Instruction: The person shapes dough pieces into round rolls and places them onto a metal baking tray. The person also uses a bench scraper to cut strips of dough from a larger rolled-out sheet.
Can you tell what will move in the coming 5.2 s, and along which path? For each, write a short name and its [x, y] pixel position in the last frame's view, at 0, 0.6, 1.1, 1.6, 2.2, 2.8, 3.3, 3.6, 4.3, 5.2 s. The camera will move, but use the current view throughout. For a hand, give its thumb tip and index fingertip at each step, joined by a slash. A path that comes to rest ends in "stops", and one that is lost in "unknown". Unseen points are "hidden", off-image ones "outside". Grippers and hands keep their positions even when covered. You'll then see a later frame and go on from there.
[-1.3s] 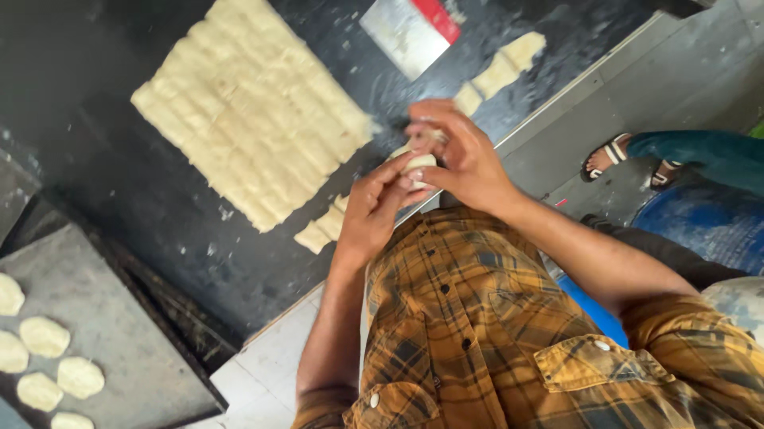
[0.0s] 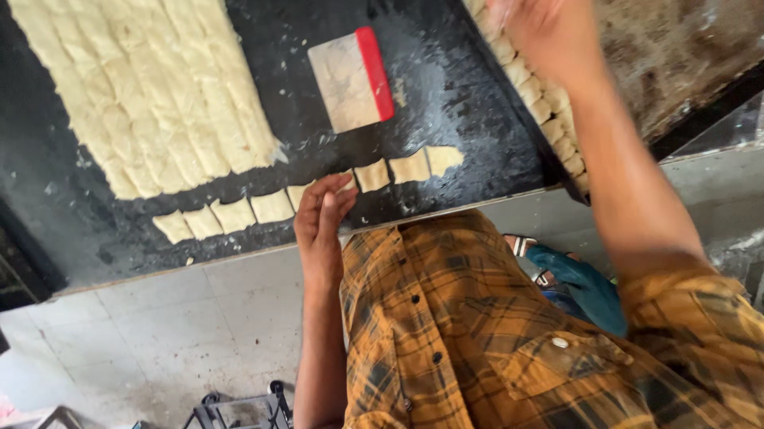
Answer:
small dough piece: [444, 158] [335, 208] [209, 267] [195, 257] [253, 216] [280, 221] [278, 220] [276, 214] [303, 207] hidden
long dough strip: [241, 81] [241, 81] [182, 142] [158, 160] [105, 158] stops
left hand: [331, 195]/[339, 181] [342, 203]/[347, 183] [206, 259]/[217, 239] [207, 253]/[201, 233] [272, 214]/[272, 191] [288, 216]/[291, 193] [293, 224]/[295, 205] [292, 219]/[281, 196] [299, 198]/[317, 181] [309, 192]/[318, 162]
right hand: [474, 64]/[467, 59] [352, 210]/[345, 195] [209, 175]/[190, 169] [216, 181]/[206, 176] [277, 213]/[257, 202] [292, 226]/[282, 216] [304, 212]/[289, 191] [304, 203]/[299, 198] [304, 222]/[294, 212] unknown

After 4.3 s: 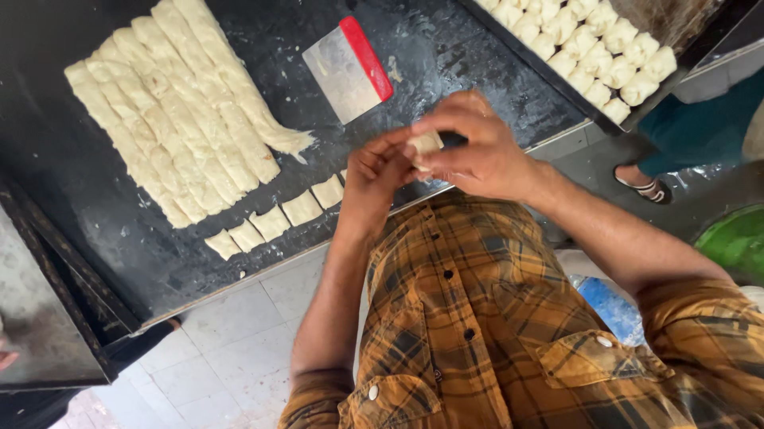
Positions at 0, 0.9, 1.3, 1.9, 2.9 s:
square dough piece: [455, 120] [455, 120] [455, 120] [439, 139] [351, 179]
long dough strip: [239, 83] [239, 83] [239, 83] [239, 83] [239, 149]
left hand: [408, 148]/[420, 129] [419, 138]/[412, 113] [396, 136]/[402, 119] [433, 148]/[422, 127] [333, 187]/[328, 178]

